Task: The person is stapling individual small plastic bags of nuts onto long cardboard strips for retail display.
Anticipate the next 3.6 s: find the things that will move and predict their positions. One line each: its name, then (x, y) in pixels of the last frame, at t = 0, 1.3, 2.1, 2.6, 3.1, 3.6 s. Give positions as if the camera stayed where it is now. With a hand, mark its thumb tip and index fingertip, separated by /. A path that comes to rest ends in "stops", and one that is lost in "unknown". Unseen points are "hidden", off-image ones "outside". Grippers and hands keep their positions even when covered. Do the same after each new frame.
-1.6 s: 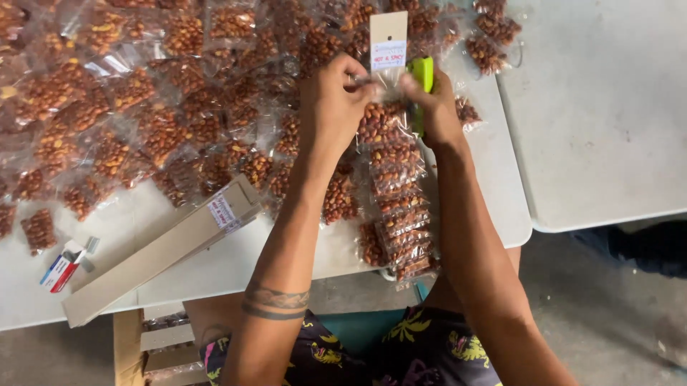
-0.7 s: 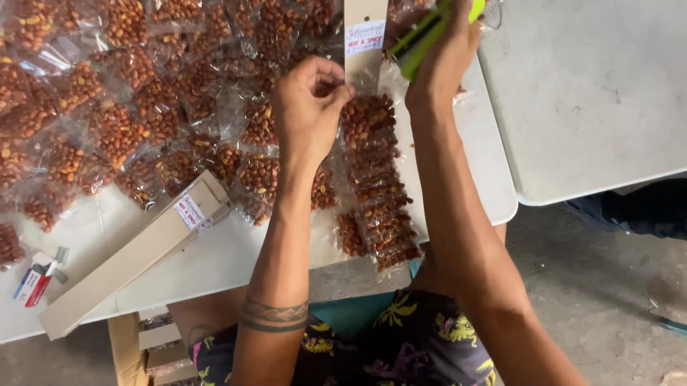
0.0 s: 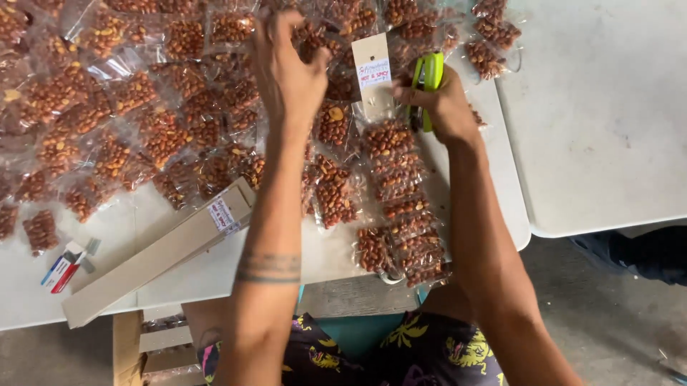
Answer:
lime green stapler: (428, 84) (432, 76) (416, 51) (507, 83) (515, 176) (518, 199)
labeled cardboard strip with nut bags: (395, 161) (402, 162) (404, 163) (399, 179) stops
small bag of nuts: (313, 41) (395, 116) (395, 120) (390, 133) (398, 135) (408, 130)
left hand: (327, 51)/(304, 27) (381, 101)/(374, 93) (374, 105)/(376, 96) (386, 115)/(355, 71) (401, 168)/(407, 129) (410, 184)/(415, 144)
right hand: (394, 94)/(409, 83) (391, 87)/(410, 78) (427, 7)/(415, 47) (550, 46)/(500, 59) (552, 151)/(518, 150) (536, 170)/(505, 172)

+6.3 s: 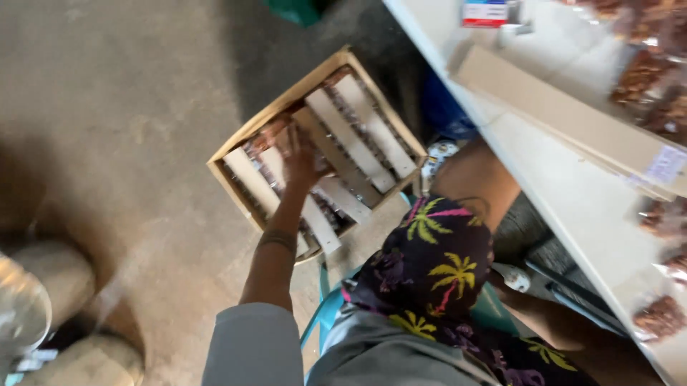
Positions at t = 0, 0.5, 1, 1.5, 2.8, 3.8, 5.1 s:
labeled cardboard strip: (574, 123) (574, 123) (612, 130) outside outside outside outside
small bag of nuts: (658, 316) (658, 316) (658, 316) (658, 316) (672, 316) (684, 340) (677, 327)
left hand: (334, 171)/(310, 134) (323, 192)/(337, 165) (518, 87)/(542, 77) outside outside outside outside

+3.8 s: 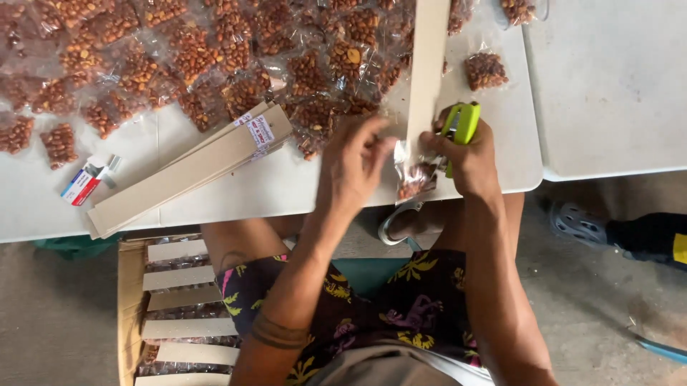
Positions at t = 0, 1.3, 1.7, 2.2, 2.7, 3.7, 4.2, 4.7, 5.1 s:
lime green stapler: (459, 129) (454, 115) (456, 114) (474, 92) (469, 100) (474, 95) (474, 80) (475, 72) (464, 77)
labeled cardboard strip: (427, 77) (417, 79) (418, 78) (463, 71) (430, 66) (428, 71) (455, 68) (453, 67) (429, 68)
small bag of nuts: hidden (409, 149) (410, 150) (425, 153) (418, 155) (418, 166) stops
small bag of nuts: hidden hidden hidden (363, 117) (350, 100) (422, 139) (431, 140) (429, 143) (418, 140)
small bag of nuts: hidden hidden hidden hidden hidden (318, 70) (318, 70) (318, 70) (334, 68)
left hand: (391, 143)/(382, 120) (403, 129)/(394, 114) (401, 127)/(398, 120) (416, 135)/(418, 129) (370, 99)/(357, 56) (413, 118)/(412, 112) (422, 122)/(428, 121) (416, 123)/(426, 122) (337, 71)/(296, 55)
right hand: (420, 131)/(436, 123) (416, 115)/(427, 111) (420, 111)/(433, 104) (492, 61)/(465, 95) (431, 104)/(448, 98) (448, 93)/(458, 84) (500, 43)/(463, 71) (485, 43)/(457, 74) (425, 86)/(437, 79)

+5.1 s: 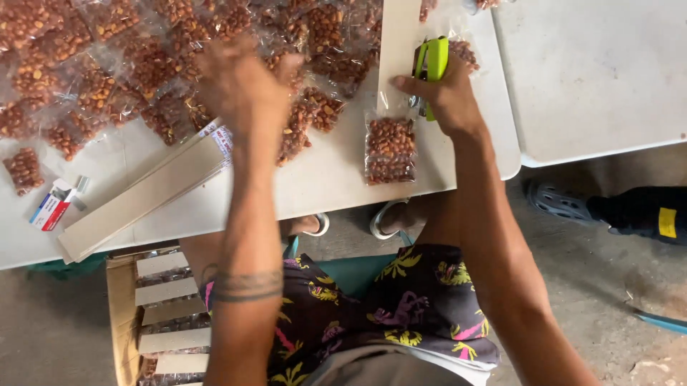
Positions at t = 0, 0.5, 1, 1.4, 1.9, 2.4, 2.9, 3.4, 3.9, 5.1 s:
lime green stapler: (432, 66) (441, 71) (448, 72) (442, 74) (451, 48) (453, 78) (440, 62) (442, 63) (478, 53) (444, 36)
labeled cardboard strip: (398, 59) (406, 47) (415, 43) (406, 45) (411, 40) (413, 47) (406, 36) (407, 36) (407, 38) (398, 22)
small bag of nuts: (390, 177) (393, 174) (393, 170) (390, 170) (391, 163) (405, 197) (391, 174) (391, 173) (391, 173) (397, 166)
small bag of nuts: (295, 66) (317, 62) (401, 106) (397, 109) (398, 112) (406, 144) (396, 115) hidden hidden hidden
small bag of nuts: hidden hidden hidden hidden hidden (337, 61) (347, 37) (405, 95) (400, 100) (399, 90)
left hand: (302, 68)/(258, 55) (332, 68)/(337, 49) (394, 79)/(379, 64) (385, 82)/(384, 72) (384, 86)/(384, 83) (384, 100)/(382, 90) (339, 48)/(344, 26) (394, 64)/(391, 50) (388, 68)/(388, 61) unknown
right hand: (392, 79)/(405, 71) (412, 69)/(420, 77) (411, 73)/(426, 72) (409, 82)/(421, 69) (494, 8)/(444, 37) (401, 91)/(418, 78) (403, 72)/(414, 67) (408, 62)/(419, 72) (493, 18)/(465, 33) (403, 40)/(423, 30)

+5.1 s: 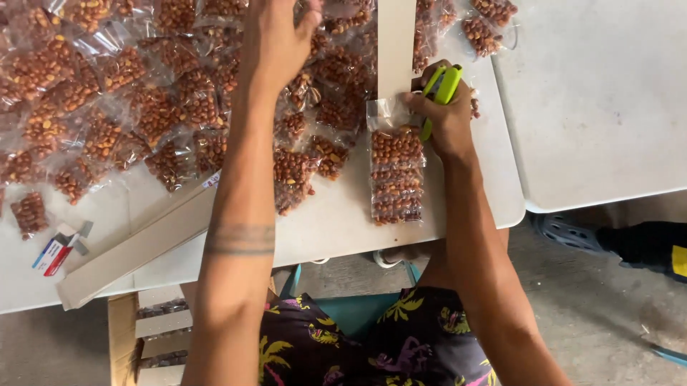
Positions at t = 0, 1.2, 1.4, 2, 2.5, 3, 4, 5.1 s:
lime green stapler: (441, 91) (466, 92) (471, 59) (433, 71) (434, 79) (441, 80) (442, 39) (441, 50)
labeled cardboard strip: (395, 77) (404, 77) (411, 76) (386, 75) (387, 76) (391, 78) (409, 66) (396, 76)
small bag of nuts: (396, 216) (396, 215) (398, 216) (401, 210) (406, 212) (405, 215) (404, 210) (414, 216)
small bag of nuts: hidden hidden hidden hidden (267, 44) (389, 113) (408, 107) hidden
right hand: (400, 94)/(420, 85) (466, 68)/(459, 67) (510, 28)/(476, 51) (408, 55)/(421, 61) (399, 79)/(416, 76) (413, 70)/(422, 72) outside/(461, 5) (423, 35)/(428, 37)

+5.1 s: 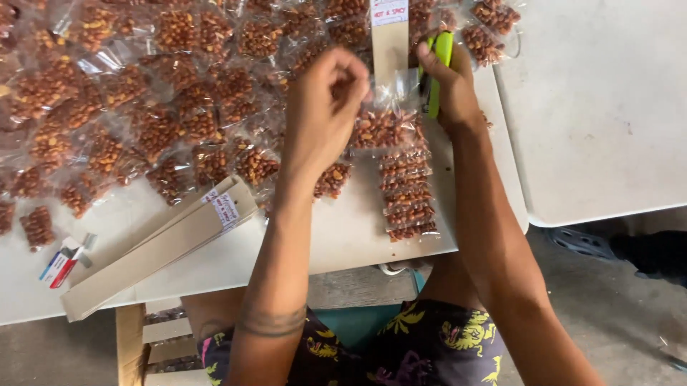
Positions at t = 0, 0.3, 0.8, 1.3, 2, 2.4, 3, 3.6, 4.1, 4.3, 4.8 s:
lime green stapler: (438, 64) (443, 63) (468, 60) (464, 25) (443, 56) (446, 60) (454, 56) (490, 36) (466, 15) (454, 34) (449, 54)
labeled cardboard strip: (393, 91) (399, 98) (404, 97) (417, 106) (402, 106) (405, 109) (409, 107) (413, 110) (417, 116) (415, 113) (414, 127)
small bag of nuts: (412, 232) (412, 231) (411, 231) (412, 232) (419, 234) (420, 240) (419, 241) (420, 240) (425, 242) (430, 245) (429, 246)
small bag of nuts: (383, 127) (399, 112) (403, 111) (416, 118) (403, 114) (405, 120) hidden hidden hidden hidden hidden
small bag of nuts: hidden hidden hidden hidden (288, 102) (285, 107) (409, 99) (413, 104) (410, 115) (412, 110) (413, 106)
left hand: (363, 88)/(366, 83) (384, 76)/(373, 67) (387, 81)/(386, 74) (399, 84)/(400, 85) (298, 102)/(277, 89) (297, 116)/(297, 100) (403, 76)/(393, 65) (405, 80)/(398, 74) (400, 90)/(402, 85) (405, 88)/(401, 83) (284, 62)/(280, 55)
right hand: (418, 50)/(425, 51) (402, 69)/(427, 60) (471, 34)/(458, 37) outside/(442, 10) (403, 64)/(416, 59) (407, 68)/(425, 61) (413, 61)/(435, 54) outside/(484, 13) outside/(449, 22) outside (411, 62)/(429, 54)

